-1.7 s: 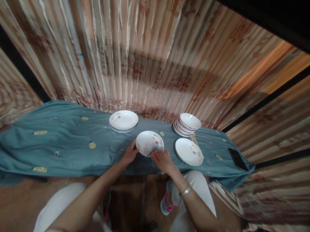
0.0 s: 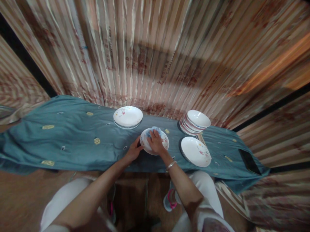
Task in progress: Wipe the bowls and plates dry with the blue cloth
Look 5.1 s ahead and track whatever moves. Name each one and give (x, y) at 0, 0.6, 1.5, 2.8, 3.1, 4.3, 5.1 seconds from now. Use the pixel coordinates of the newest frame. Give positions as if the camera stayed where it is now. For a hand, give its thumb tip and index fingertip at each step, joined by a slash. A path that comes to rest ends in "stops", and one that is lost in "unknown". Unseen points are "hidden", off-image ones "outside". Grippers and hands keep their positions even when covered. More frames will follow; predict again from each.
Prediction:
light blue cloth: (154, 133) (147, 136) (155, 147) hidden (159, 135) (145, 136) (149, 147)
right hand: (147, 138)/(149, 131) (140, 141)/(140, 134) (152, 152)/(152, 157) unknown

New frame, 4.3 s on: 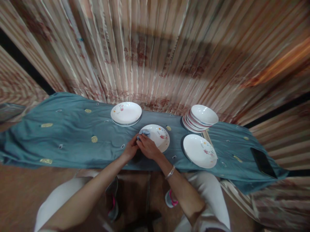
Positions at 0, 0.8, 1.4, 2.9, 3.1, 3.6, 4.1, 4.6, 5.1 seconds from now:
light blue cloth: (143, 134) (147, 145) (161, 146) (160, 127) (158, 128) (150, 133) (150, 141) (160, 143) (161, 134)
left hand: (141, 145)/(142, 134) (141, 143)/(144, 134) (143, 143)/(145, 133) (142, 143)/(144, 133) (142, 144)/(144, 133) (142, 143)/(144, 133) (142, 143)/(144, 134) (142, 141)/(143, 133) (147, 146)/(149, 140)
right hand: (137, 141)/(136, 136) (141, 154)/(139, 149) (154, 156)/(153, 153) (151, 137)/(152, 132) (148, 137)/(150, 131) (142, 139)/(140, 135) (144, 152)/(141, 147) (152, 151)/(152, 151) (153, 139)/(152, 141)

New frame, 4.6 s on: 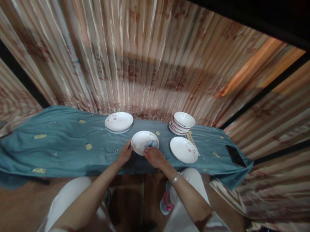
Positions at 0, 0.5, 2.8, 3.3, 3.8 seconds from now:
white floral plate: (145, 142) (145, 142) hidden (151, 136) (149, 138)
light blue cloth: (150, 146) (152, 138) (163, 127) (151, 130) (150, 130)
left hand: (135, 146)/(136, 139) (139, 151)/(141, 145) unknown
right hand: (144, 153)/(143, 154) (144, 143)/(143, 145) (167, 127)/(163, 124) (148, 141)/(144, 131) (149, 134)/(145, 127)

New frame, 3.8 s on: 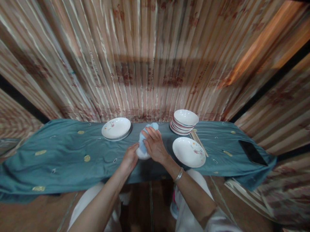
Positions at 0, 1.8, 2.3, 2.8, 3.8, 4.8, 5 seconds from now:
white floral plate: (146, 145) (142, 144) (141, 143) (140, 141) (142, 139) stops
light blue cloth: (147, 135) hidden (153, 141) (152, 149) (143, 157) (140, 149) (147, 142)
left hand: (143, 143)/(143, 144) (131, 142)/(136, 139) (128, 141)/(133, 138) (128, 139)/(132, 136) (133, 138)/(136, 135) (136, 139)/(138, 139) (136, 138)/(138, 139)

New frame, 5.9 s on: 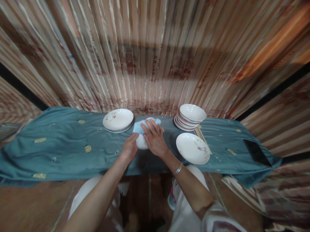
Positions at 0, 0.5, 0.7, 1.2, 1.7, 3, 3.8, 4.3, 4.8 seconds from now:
white floral plate: (145, 135) (146, 135) (143, 135) (141, 135) (142, 134) (149, 138) (145, 145) (146, 143) (142, 141)
light blue cloth: (143, 126) (144, 125) (138, 133) (137, 143) (140, 143) (149, 120) (138, 132) (144, 126) (146, 129)
left hand: (141, 134)/(141, 134) (141, 133)/(141, 134) (138, 133)/(139, 133) (132, 133)/(135, 133) (136, 133)/(135, 133) (146, 144)/(148, 145) (143, 140)/(144, 137) (145, 143)/(146, 139) (139, 139)/(139, 136)
right hand: (145, 135)/(141, 125) (147, 134)/(144, 124) (142, 142)/(137, 132) (144, 152)/(135, 146) (144, 153)/(137, 147) (154, 123)/(150, 120) (142, 136)/(136, 129) (149, 128)/(144, 125) (149, 130)/(146, 128)

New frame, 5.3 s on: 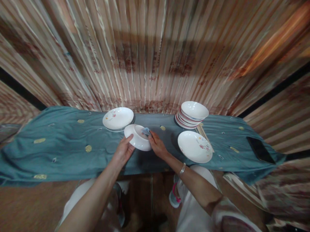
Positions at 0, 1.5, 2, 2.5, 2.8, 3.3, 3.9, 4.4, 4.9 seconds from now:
white floral plate: (139, 137) (140, 133) (145, 138) (147, 140) (150, 139) (148, 138) (145, 138) (142, 136) (138, 134)
light blue cloth: (146, 131) (138, 140) (142, 130) (146, 123) (151, 120) (152, 122) (151, 125) (150, 127) (150, 133)
left hand: (135, 135)/(134, 129) (131, 133)/(136, 132) (143, 137)/(145, 135) (147, 141)/(150, 139) (150, 144)/(150, 145) (147, 141)/(149, 142) (142, 137)/(143, 136) (134, 133)/(135, 131) (131, 132)/(133, 129)
right hand: (149, 136)/(147, 131) (138, 152)/(137, 138) (145, 141)/(142, 128) (151, 133)/(147, 121) (156, 126)/(151, 119) (157, 124)/(151, 123) (154, 126)/(149, 125) (153, 127)/(149, 126) (150, 134)/(148, 131)

